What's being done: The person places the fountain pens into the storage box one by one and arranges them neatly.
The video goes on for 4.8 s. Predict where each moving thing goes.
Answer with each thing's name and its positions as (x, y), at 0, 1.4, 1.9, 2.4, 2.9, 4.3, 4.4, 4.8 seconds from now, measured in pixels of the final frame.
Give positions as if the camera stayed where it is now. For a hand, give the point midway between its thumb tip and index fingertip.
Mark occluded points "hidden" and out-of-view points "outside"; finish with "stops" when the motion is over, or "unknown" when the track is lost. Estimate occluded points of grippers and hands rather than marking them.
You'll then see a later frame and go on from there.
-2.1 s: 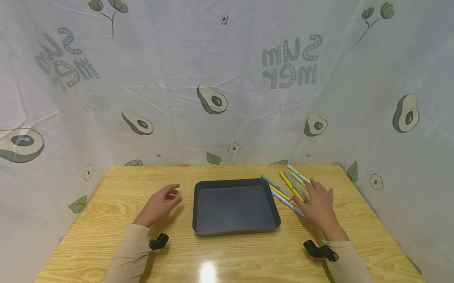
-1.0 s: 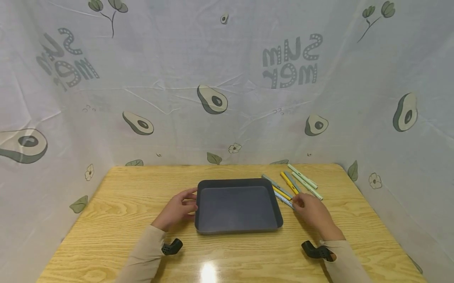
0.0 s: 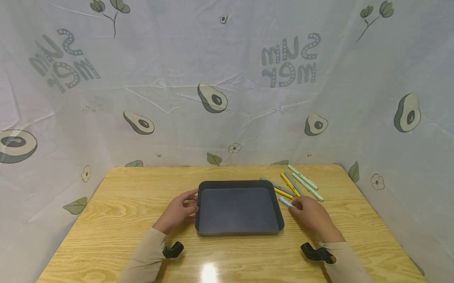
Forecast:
light blue fountain pen: (292, 206) (299, 201) (296, 198) (295, 198) (293, 197) (289, 196) (288, 195) (284, 195)
right hand: (295, 209) (299, 197) (298, 191) (297, 190) (295, 190) (292, 185) (291, 184) (288, 183)

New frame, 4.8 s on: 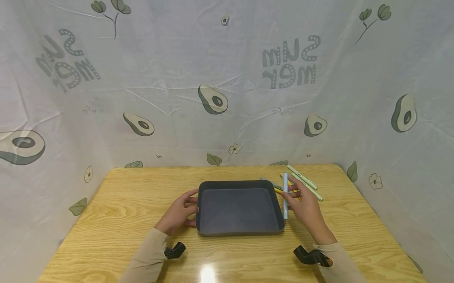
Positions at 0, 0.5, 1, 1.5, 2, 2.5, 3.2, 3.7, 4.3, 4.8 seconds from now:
light blue fountain pen: (285, 196) (275, 193) (251, 200) (225, 208) (218, 210) (214, 209) (210, 210) stops
right hand: (288, 184) (278, 182) (254, 189) (227, 198) (220, 200) (216, 201) (215, 200) (217, 200) (266, 185) (290, 183)

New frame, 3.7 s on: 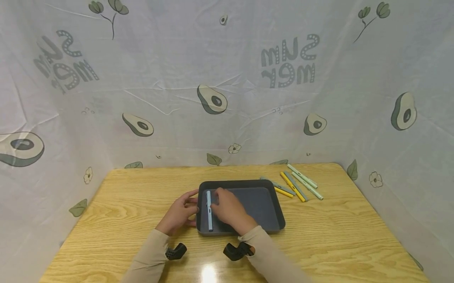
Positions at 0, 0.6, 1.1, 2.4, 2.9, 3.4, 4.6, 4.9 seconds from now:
yellow fountain pen: (282, 192) (282, 192) (282, 192) (284, 197) (285, 197) (285, 199) (288, 210) (290, 203)
right hand: (217, 200) (266, 184) (290, 183) (294, 201) (290, 194) (290, 199) (292, 207) (293, 200)

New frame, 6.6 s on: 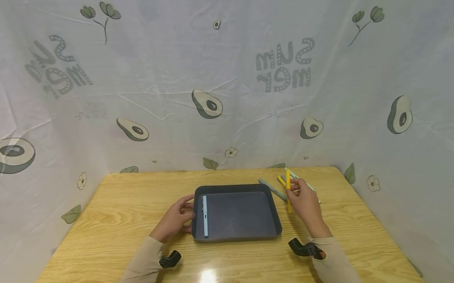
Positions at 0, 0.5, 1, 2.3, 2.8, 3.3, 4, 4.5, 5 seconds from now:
yellow fountain pen: (289, 191) (286, 191) (282, 192) (263, 197) (251, 199) (239, 201) (222, 211) (217, 214) (215, 215)
right hand: (293, 186) (290, 184) (285, 184) (265, 190) (252, 192) (240, 195) (225, 205) (220, 208) (217, 208)

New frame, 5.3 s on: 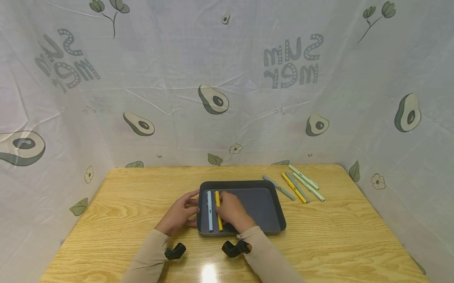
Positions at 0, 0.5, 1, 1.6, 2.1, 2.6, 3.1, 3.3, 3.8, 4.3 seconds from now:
gray-green fountain pen: (279, 187) (279, 187) (279, 187) (279, 187) (280, 188) (282, 193) (288, 198) (287, 199) (289, 200) (290, 201)
right hand: (221, 203) (224, 205) (257, 190) (290, 185) (289, 193) (292, 200) (292, 193) (289, 192) (291, 198) (292, 199)

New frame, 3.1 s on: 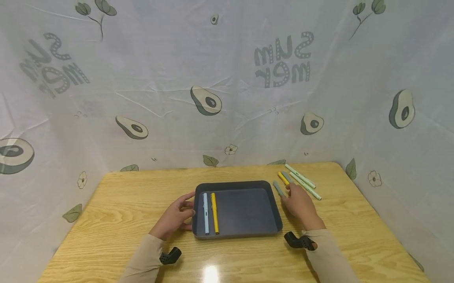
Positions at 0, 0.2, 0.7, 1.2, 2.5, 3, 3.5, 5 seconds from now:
gray-green fountain pen: (284, 198) (284, 198) (285, 200) (286, 201) (285, 193) (283, 187) (279, 186) (262, 192)
right hand: (288, 193) (286, 191) (288, 197) (288, 199) (288, 187) (287, 179) (281, 179) (265, 183)

